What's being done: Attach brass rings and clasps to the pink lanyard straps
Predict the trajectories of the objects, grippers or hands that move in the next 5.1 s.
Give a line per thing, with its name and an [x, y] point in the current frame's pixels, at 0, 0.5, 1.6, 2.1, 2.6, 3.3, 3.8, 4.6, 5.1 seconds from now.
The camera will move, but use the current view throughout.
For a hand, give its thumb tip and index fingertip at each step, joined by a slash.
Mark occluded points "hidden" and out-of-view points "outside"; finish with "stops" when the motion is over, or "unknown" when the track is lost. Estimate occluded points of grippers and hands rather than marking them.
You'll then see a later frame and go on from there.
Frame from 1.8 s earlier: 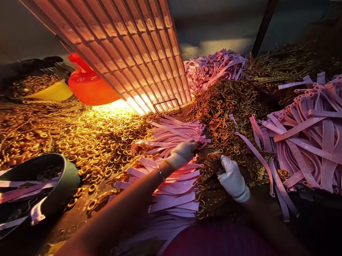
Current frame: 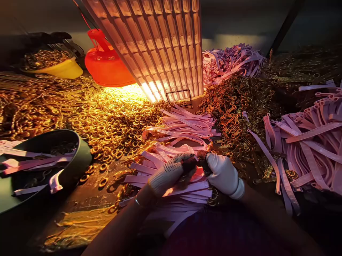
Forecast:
brass clasp: [202, 156] [204, 154] [220, 160] [248, 167] hidden hidden hidden hidden hidden
pink lanyard strap: [176, 151] [176, 150] [187, 155] [195, 154] [187, 154] hidden hidden hidden hidden
brass clasp: hidden hidden hidden hidden [261, 169] [218, 149] [214, 155] [200, 141] [207, 144]
handful of brass rings: hidden hidden hidden hidden [160, 165] [202, 167] [197, 161] [188, 152] hidden
left hand: [198, 157]/[192, 170] [200, 162]/[196, 170] [180, 158]/[182, 146] unknown
right hand: [209, 167]/[204, 166] [214, 167]/[204, 162] [225, 174]/[216, 165] [245, 180]/[238, 168] [271, 179]/[264, 177] [227, 162]/[224, 146] [219, 158]/[210, 152] [203, 145]/[206, 145] [213, 149]/[210, 148]

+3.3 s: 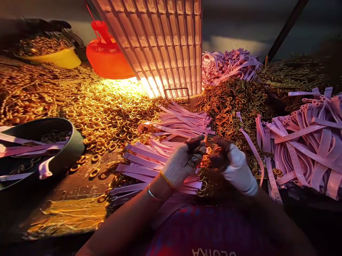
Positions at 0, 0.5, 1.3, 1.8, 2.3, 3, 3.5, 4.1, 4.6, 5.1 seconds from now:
brass clasp: [211, 145] [206, 150] [194, 136] [201, 141] [205, 146] [198, 147] [197, 147] [208, 150] [216, 159] hidden
pink lanyard strap: hidden hidden hidden [173, 133] [170, 131] [171, 135] [174, 140] [186, 142] [189, 150] hidden
handful of brass rings: [193, 159] [189, 153] [181, 143] hidden hidden hidden hidden hidden [176, 163] [178, 169]
left hand: [204, 144]/[205, 142] [204, 146]/[205, 150] [192, 128]/[193, 118] [192, 141]/[195, 139] [195, 141]/[194, 140] [195, 148]/[192, 154] [193, 152]/[191, 158] [195, 157]/[197, 154] [175, 138]/[190, 143] [190, 149]/[190, 151]
right hand: [218, 156]/[215, 141] [211, 152]/[202, 146] [196, 138]/[199, 140] [207, 145]/[204, 144] [212, 152]/[206, 147] [205, 154]/[202, 153] [203, 155]/[197, 149] [217, 163]/[212, 158] [255, 184]/[246, 175] [253, 181]/[244, 171]

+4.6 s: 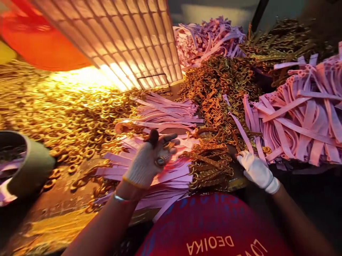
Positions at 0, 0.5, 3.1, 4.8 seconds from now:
brass clasp: hidden [233, 150] [206, 135] [181, 140]
pink lanyard strap: hidden hidden [155, 124] [156, 136]
left hand: [155, 133]/[173, 136] [173, 144]/[175, 145] [188, 129]/[184, 129] [175, 150]/[174, 154]
right hand: [245, 164]/[237, 157] [244, 161]/[235, 154] [215, 148]/[206, 137] [188, 150]/[183, 147]

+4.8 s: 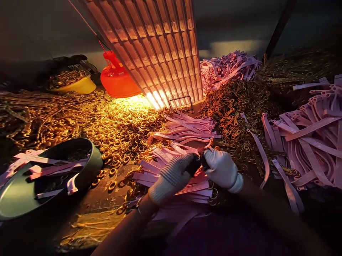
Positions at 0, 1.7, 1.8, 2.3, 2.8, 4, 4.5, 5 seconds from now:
brass clasp: [204, 153] [231, 159] [231, 159] hidden hidden hidden hidden hidden
brass clasp: hidden hidden hidden [281, 142] [204, 178] [211, 178] [237, 144] [210, 141]
handful of brass rings: hidden hidden [198, 177] [193, 187] hidden hidden hidden hidden
right hand: [209, 163]/[204, 160] [270, 151]/[266, 149] [269, 151]/[266, 150] [277, 142]/[274, 139] [204, 185]/[202, 182] [213, 180]/[216, 181] [236, 140]/[231, 136] [213, 150]/[207, 148]

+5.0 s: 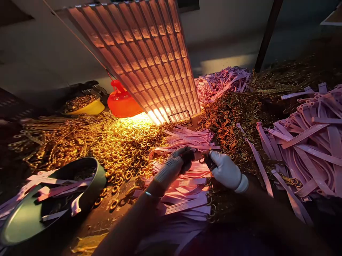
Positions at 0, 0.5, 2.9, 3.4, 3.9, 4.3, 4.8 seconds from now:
brass clasp: [206, 154] [195, 165] [228, 168] hidden hidden hidden hidden
pink lanyard strap: [174, 151] [170, 166] [197, 166] hidden hidden hidden hidden
brass clasp: hidden hidden hidden hidden [254, 133] [200, 165] [207, 170]
handful of brass rings: hidden hidden [182, 181] [184, 184] [184, 188] hidden hidden
left hand: [195, 150]/[192, 157] [194, 173]/[188, 182] [187, 154]/[197, 156] [193, 161]/[196, 167] [191, 164]/[196, 163] [198, 168]/[202, 165] [205, 175]/[202, 169]
right hand: [210, 163]/[204, 161] [202, 172]/[200, 169] [256, 145]/[250, 141] [254, 144]/[248, 143] [253, 137]/[248, 133] [208, 168]/[205, 168] [210, 178]/[203, 177]

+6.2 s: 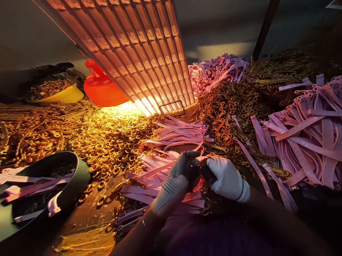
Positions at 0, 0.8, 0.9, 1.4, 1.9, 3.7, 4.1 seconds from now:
brass clasp: [204, 163] [206, 145] [207, 151] [194, 151] [191, 156] hidden hidden
pink lanyard strap: hidden [169, 142] [170, 142] [163, 145] [168, 152] hidden hidden
brass clasp: hidden hidden hidden hidden hidden [241, 124] [188, 153]
left hand: [201, 164]/[198, 157] [201, 147]/[202, 145] [205, 146]/[203, 144] [188, 148]/[181, 159] [190, 166]/[192, 167] [180, 142]/[182, 142] [184, 145]/[181, 145]
right hand: [205, 174]/[204, 171] [202, 150]/[204, 150] [206, 155]/[205, 155] [200, 159]/[196, 157] [193, 163]/[194, 162] [239, 128]/[236, 125] [191, 160]/[185, 154]

